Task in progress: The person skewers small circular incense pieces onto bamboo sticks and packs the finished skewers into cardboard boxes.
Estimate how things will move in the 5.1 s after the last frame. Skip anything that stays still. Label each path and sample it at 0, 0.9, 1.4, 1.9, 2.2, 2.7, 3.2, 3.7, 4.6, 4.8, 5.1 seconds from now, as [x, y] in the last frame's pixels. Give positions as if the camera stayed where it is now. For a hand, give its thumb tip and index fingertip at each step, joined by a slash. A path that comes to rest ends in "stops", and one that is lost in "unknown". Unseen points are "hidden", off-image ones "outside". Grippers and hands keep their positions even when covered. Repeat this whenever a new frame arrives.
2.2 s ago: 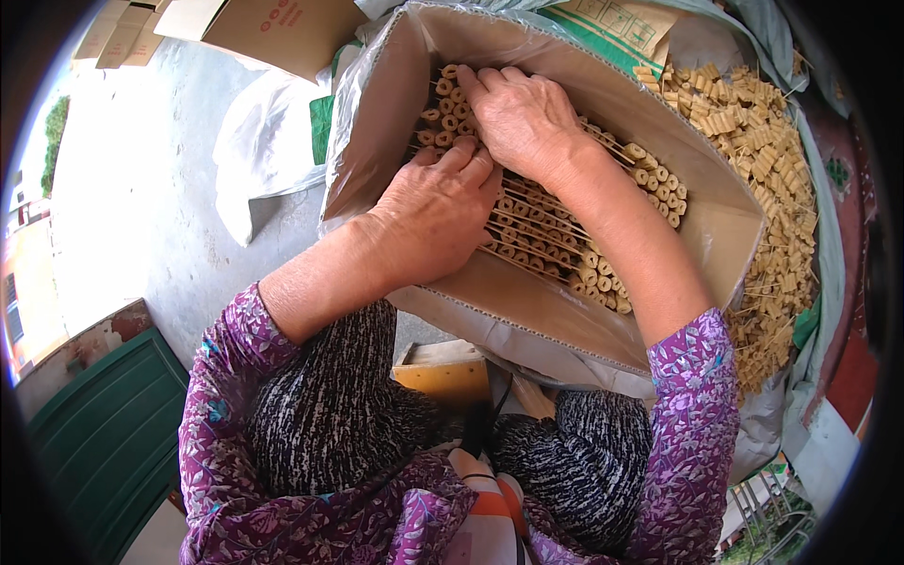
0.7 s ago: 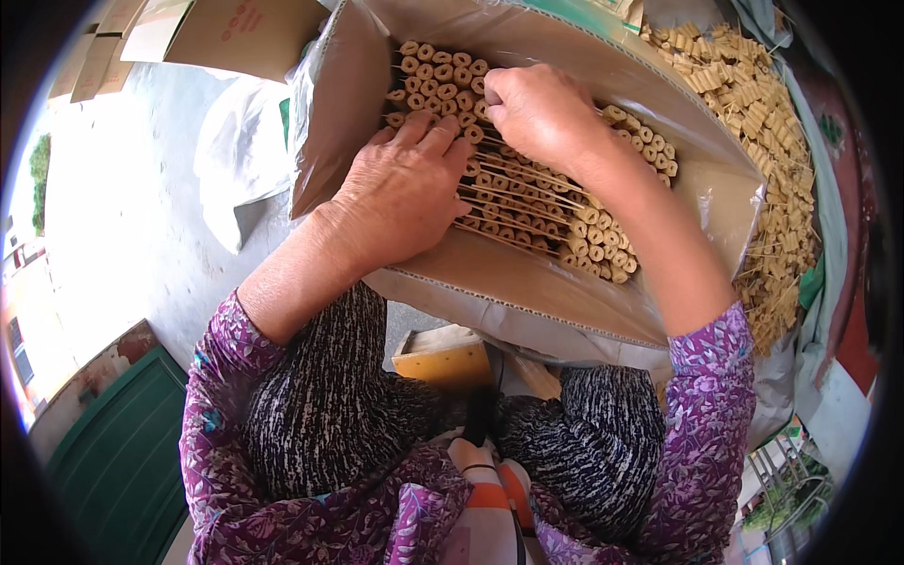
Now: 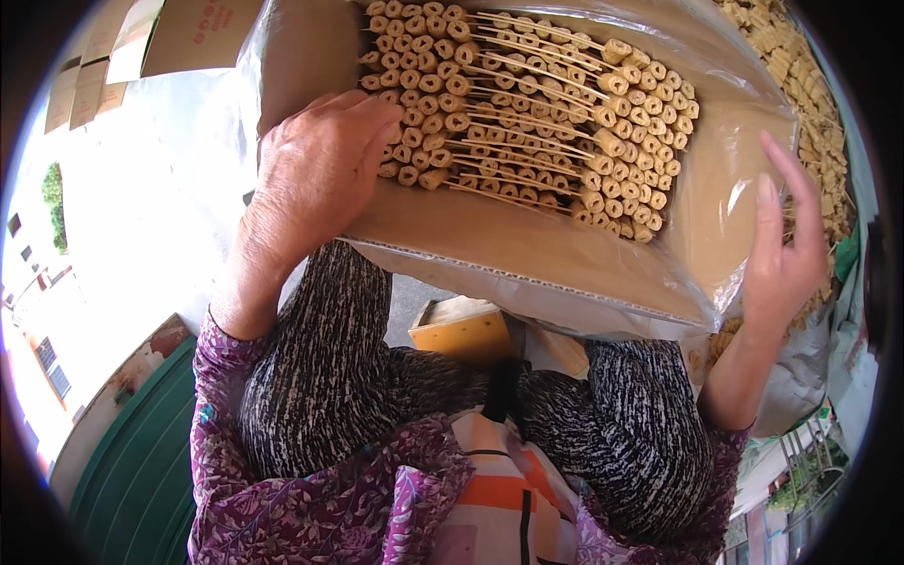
bunch of tan ring skewers: hidden hidden hidden hidden hidden hidden hidden [746, 287] [648, 216] [641, 221] [653, 254]
left hand: [380, 127]/[388, 117] [367, 142]/[372, 115] [372, 131]/[381, 87] [369, 108]/[380, 70] [372, 87]/[384, 48] [346, 75]/[358, 20] [630, 356]/[660, 347] [613, 274]/[635, 255] [643, 220]/[632, 194] [642, 224]/[641, 195] [643, 252]/[660, 225]
right hand: [763, 177]/[762, 141] [724, 179]/[715, 148] [711, 174]/[704, 146] [709, 175]/[704, 148] [701, 174]/[696, 151] [668, 146]/[679, 139] [762, 281]/[777, 287] [720, 286]/[713, 283] [656, 277]/[643, 275] [655, 276]/[651, 272] [673, 264]/[689, 249]

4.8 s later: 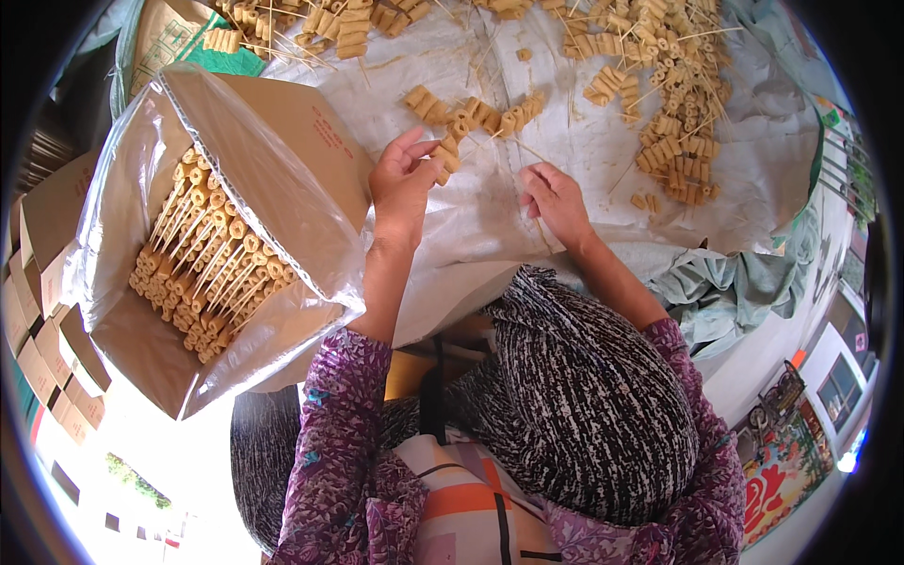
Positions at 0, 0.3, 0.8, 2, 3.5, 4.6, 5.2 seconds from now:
bunch of tan ring skewers: [449, 150] [467, 181] [466, 168] [427, 177] [418, 158] [432, 152] [438, 143]
left hand: [440, 159]/[423, 130] [458, 189]/[452, 144] [446, 166]/[449, 149] [398, 152]/[419, 148] [396, 133]/[414, 128] [425, 132]/[421, 114] [431, 136]/[413, 105]
right hand: [524, 177]/[520, 175] [503, 164]/[495, 137] [480, 193]/[480, 176] [486, 203]/[473, 205] [456, 205]/[465, 202] [603, 81]/[600, 66] [468, 134]/[472, 136]

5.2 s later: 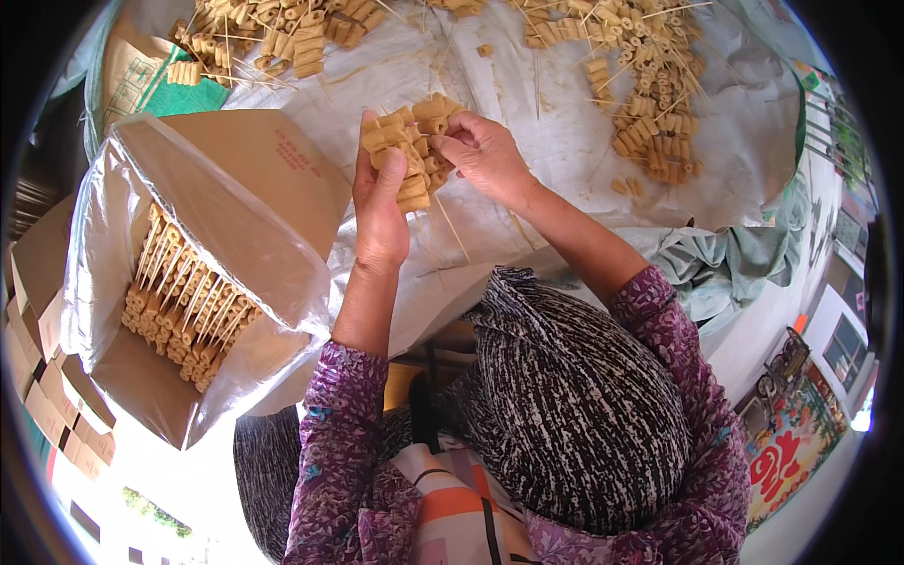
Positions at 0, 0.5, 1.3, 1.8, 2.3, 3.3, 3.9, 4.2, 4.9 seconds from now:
bunch of tan ring skewers: [405, 153] [406, 149] [389, 155] [388, 159] [379, 137] [385, 164] [433, 148] [474, 126] [432, 187]
left hand: [394, 147]/[376, 117] [389, 141]/[378, 110] [358, 149]/[379, 127] [342, 148]/[390, 126] [392, 156]/[401, 131] [373, 164]/[411, 135] [459, 160]/[431, 114] [502, 179]/[413, 94] [460, 260]/[408, 96]
right hand: [435, 139]/[440, 141] [437, 147]/[437, 146] [590, 69]/[597, 60] [539, 122]/[539, 104] [387, 220]/[363, 212] [398, 192]/[385, 121] [466, 105]/[443, 87] [525, 103]/[472, 89] [683, 307]/[669, 295]

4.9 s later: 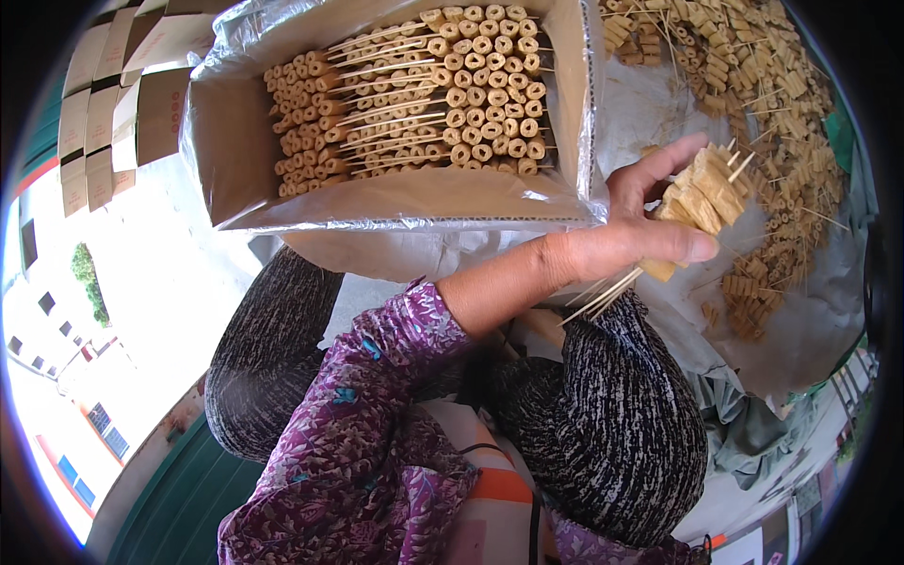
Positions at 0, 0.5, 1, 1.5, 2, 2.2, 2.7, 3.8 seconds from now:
bunch of tan ring skewers: [695, 205] [743, 146] [364, 103] [384, 154] [390, 151] [396, 142] stops
left hand: [712, 254]/[695, 143] [763, 148]/[740, 64] [369, 162]/[386, 40] [366, 190]/[408, 111] [369, 171]/[395, 93] [367, 172]/[394, 97] [357, 163]/[385, 89] [612, 248]/[637, 225]
right hand: [694, 425]/[688, 411] [677, 416]/[672, 402] [675, 411]/[669, 398] [678, 413]/[673, 402] [671, 398]/[665, 385] [644, 364]/[636, 352] [662, 207]/[652, 205] [698, 203]/[701, 207]

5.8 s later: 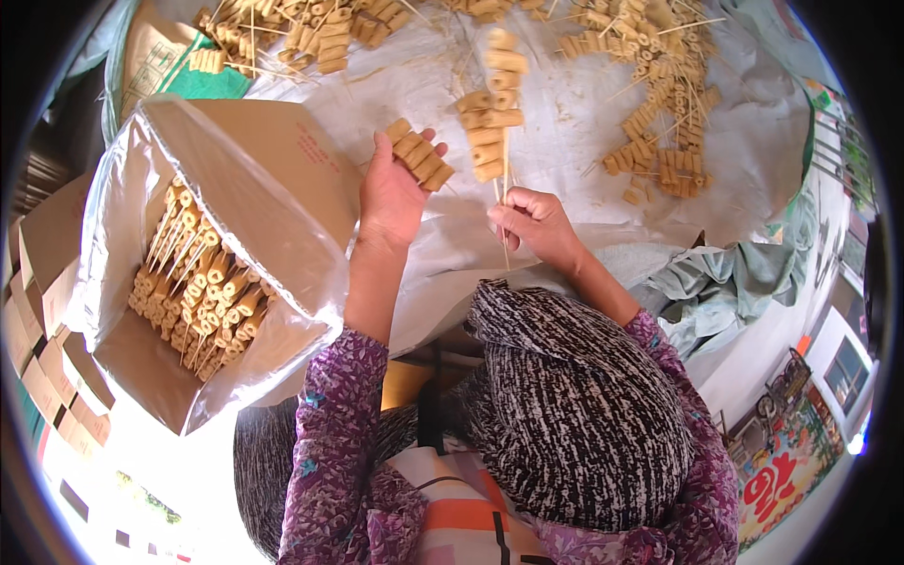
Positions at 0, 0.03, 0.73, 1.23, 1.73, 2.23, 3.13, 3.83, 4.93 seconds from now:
bunch of tan ring skewers: [420, 155] [420, 155] [422, 154] [404, 151] [391, 153] [403, 159] [429, 167] [419, 172] [416, 170]
left hand: [378, 134]/[411, 125] [375, 134]/[412, 125] [410, 134]/[418, 122] [371, 136]/[397, 121] [387, 136]/[387, 124] [384, 144]/[402, 127] [406, 147]/[438, 137] [400, 153]/[426, 138] [390, 152]/[422, 136]
right hand: [491, 210]/[504, 229] [485, 213]/[499, 229] [469, 211]/[491, 226] [474, 240]/[489, 244] [610, 164]/[612, 161] [619, 151]/[622, 130] [450, 176]/[443, 191] [590, 130]/[586, 126] [578, 122]/[576, 131]

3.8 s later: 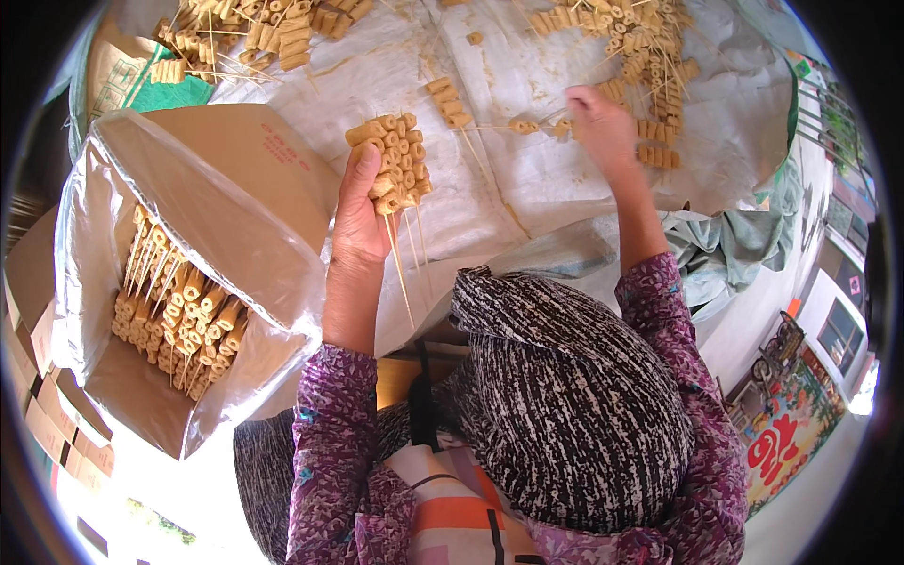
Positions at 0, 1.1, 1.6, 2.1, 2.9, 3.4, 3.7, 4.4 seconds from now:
bunch of tan ring skewers: [391, 161] [388, 159] [381, 153] [391, 149] [499, 115] [81, 386] [138, 275] [156, 261]
left hand: [370, 143]/[397, 125] [359, 143]/[392, 124] [338, 145]/[373, 117] [326, 153]/[392, 115] [554, 168]/[471, 53] [149, 494]/[64, 281] [161, 302]/[127, 251] [157, 283]/[152, 240]
right hand: [568, 106]/[564, 102] [555, 98]/[553, 108] [454, 194]/[457, 197] [445, 217]/[446, 212] [450, 200]/[445, 207] [427, 211]/[429, 212] [432, 211]/[433, 214] [435, 209]/[437, 214]

